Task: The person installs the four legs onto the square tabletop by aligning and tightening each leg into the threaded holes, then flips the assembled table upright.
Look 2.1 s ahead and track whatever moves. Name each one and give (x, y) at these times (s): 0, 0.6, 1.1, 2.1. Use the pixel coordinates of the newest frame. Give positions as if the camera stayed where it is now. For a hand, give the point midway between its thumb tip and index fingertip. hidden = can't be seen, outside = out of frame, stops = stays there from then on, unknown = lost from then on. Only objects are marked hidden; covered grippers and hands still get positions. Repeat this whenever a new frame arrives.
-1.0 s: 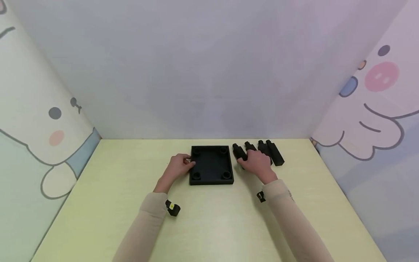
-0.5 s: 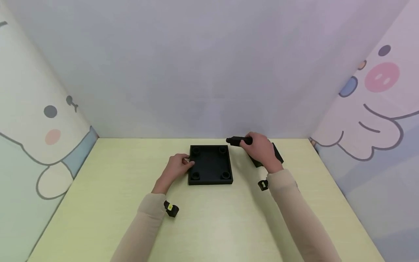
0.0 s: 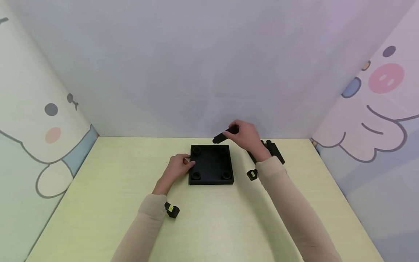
black square table leg: (226, 135) (206, 136) (199, 140) (197, 141)
right hand: (227, 132) (202, 133) (193, 134) (196, 133)

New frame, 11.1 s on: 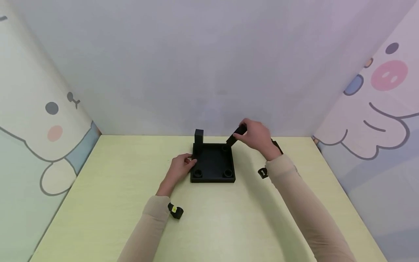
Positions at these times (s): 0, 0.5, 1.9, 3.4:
black square table leg: (236, 135) (232, 138) (228, 138) (228, 139)
right hand: (239, 132) (232, 135) stops

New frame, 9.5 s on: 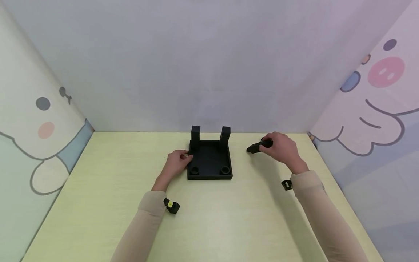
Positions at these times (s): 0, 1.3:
black square table leg: (260, 146) (214, 148)
right hand: (264, 145) (212, 145)

